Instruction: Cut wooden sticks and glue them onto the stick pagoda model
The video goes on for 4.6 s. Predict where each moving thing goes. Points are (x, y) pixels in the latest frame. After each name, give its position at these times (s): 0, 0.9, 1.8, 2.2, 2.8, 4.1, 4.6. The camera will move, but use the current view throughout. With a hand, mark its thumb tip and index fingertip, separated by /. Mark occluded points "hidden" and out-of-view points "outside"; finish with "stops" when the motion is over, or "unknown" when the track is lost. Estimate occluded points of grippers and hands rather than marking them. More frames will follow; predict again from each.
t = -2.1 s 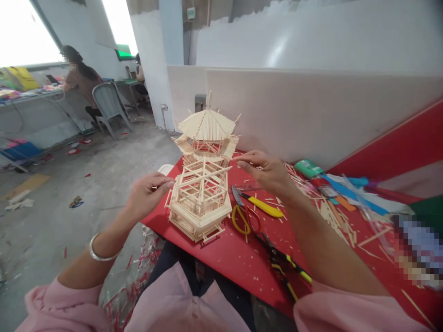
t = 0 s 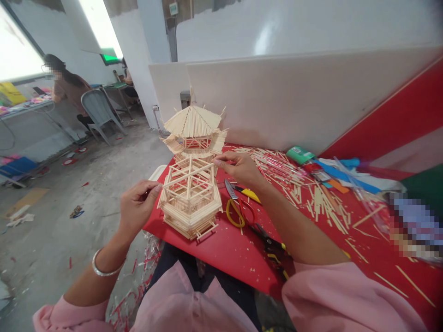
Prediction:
left hand: (159, 187)/(162, 190) (158, 189)/(162, 189) (163, 175)/(166, 179) (175, 179)/(171, 183) (175, 181)/(175, 182) (182, 180)/(171, 181) (180, 183)/(171, 183)
right hand: (214, 161)/(211, 163) (213, 163)/(211, 162) (209, 163)/(205, 164) (206, 165)/(203, 168) (203, 170)/(204, 170) (205, 167)/(202, 164) (205, 168)/(203, 165)

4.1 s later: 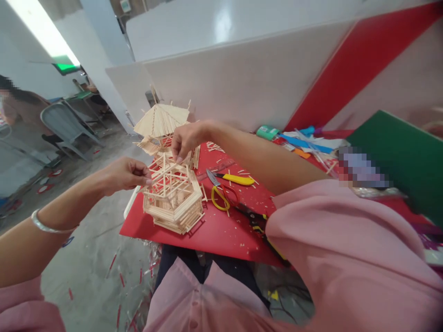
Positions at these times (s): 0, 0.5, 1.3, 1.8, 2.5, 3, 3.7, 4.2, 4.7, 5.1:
thin wooden stick: (164, 172) (163, 171) (164, 171) (164, 170) (170, 168) (172, 165) stops
yellow utility knife: (236, 179) (236, 179) (236, 179) (236, 179) (236, 179) (236, 179) (226, 177) (238, 170) (234, 179) (229, 183)
left hand: (157, 179)/(148, 183) (156, 183)/(148, 185) (159, 182)/(150, 184) (159, 180)/(152, 185) (160, 177)/(156, 182) (157, 175)/(152, 177) (158, 176)/(157, 180) (159, 176)/(155, 182) stops
right hand: (179, 163)/(177, 160) (180, 163)/(178, 161) (178, 167)/(178, 163) (178, 165)/(181, 163) (181, 158)/(177, 159) (259, 214)/(255, 215) (230, 179)/(229, 178) (238, 173)/(237, 170) (236, 183)/(234, 182) (225, 170)/(222, 168)

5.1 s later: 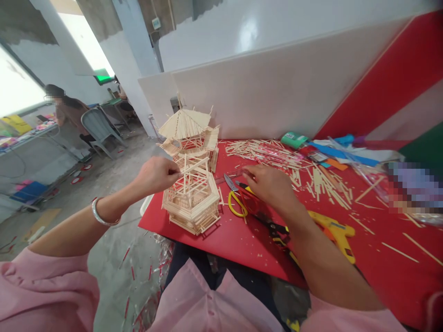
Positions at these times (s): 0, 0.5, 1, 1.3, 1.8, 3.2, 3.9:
thin wooden stick: (194, 165) (188, 154) (172, 150) (173, 150) (186, 156) (184, 170) (185, 171)
yellow utility knife: (249, 188) (254, 191) (258, 194) stops
left hand: (178, 175)/(174, 181) (178, 167)/(174, 172) (179, 163)/(174, 170) (177, 168)/(176, 173) (186, 171)/(184, 170) (173, 177)/(171, 179) (173, 179)/(171, 184)
right hand: (245, 175)/(242, 173) (188, 164)/(193, 171) (173, 155)/(175, 159) (173, 163)/(179, 168) (186, 165)/(184, 167) (196, 164)/(192, 168) (194, 165)/(192, 168)

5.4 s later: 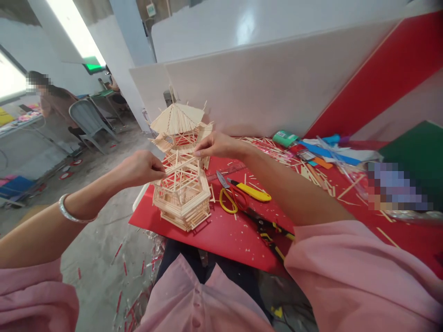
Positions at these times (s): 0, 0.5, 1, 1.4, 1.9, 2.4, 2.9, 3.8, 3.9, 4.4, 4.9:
left hand: (164, 175)/(159, 180) (166, 176)/(157, 181) (166, 175)/(161, 179) (170, 173)/(167, 175) stops

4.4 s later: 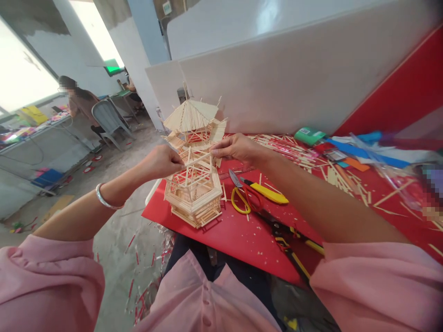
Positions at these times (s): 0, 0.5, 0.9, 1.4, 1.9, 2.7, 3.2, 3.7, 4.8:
yellow hot glue gun: hidden hidden hidden hidden hidden (347, 233) (347, 238) (343, 196) (280, 195)
left hand: (182, 167)/(178, 174) (182, 167)/(177, 175) (182, 167)/(179, 173) (182, 167)/(180, 173) (172, 163)/(170, 166) (181, 168)/(189, 167) (182, 167)/(188, 165) (182, 168)/(189, 167) (180, 206)/(177, 182)
right hand: (209, 155)/(211, 152) (208, 154)/(211, 153) (210, 152)/(210, 154) (206, 154)/(209, 155) (217, 151)/(220, 155) (330, 232)/(332, 233) (342, 246)/(360, 250) (316, 218)/(332, 224) (258, 205)/(272, 213)

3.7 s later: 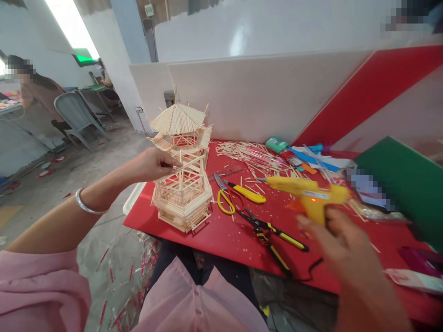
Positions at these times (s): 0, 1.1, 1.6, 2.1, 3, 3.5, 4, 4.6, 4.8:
yellow hot glue gun: (311, 195) (266, 196) (256, 194) (268, 165) (222, 156) (218, 161) (220, 162) (240, 163) (248, 163)
unfinished hexagonal stick pagoda: (183, 196) (182, 196) (183, 195) (182, 206) (179, 237) stops
thin wooden stick: (191, 162) (184, 167) (184, 165) (184, 167) (183, 171) (181, 173) stops
left hand: (174, 172)/(180, 170) (170, 211)/(166, 186) (173, 201)/(169, 188) unknown
right hand: (294, 214)/(304, 218) (248, 206)/(259, 212) (243, 203)/(248, 211) (248, 177)/(255, 180) (224, 164)/(232, 152) (222, 168)/(225, 154) (225, 167)/(228, 156) (247, 168)/(251, 159) (256, 168)/(258, 157)

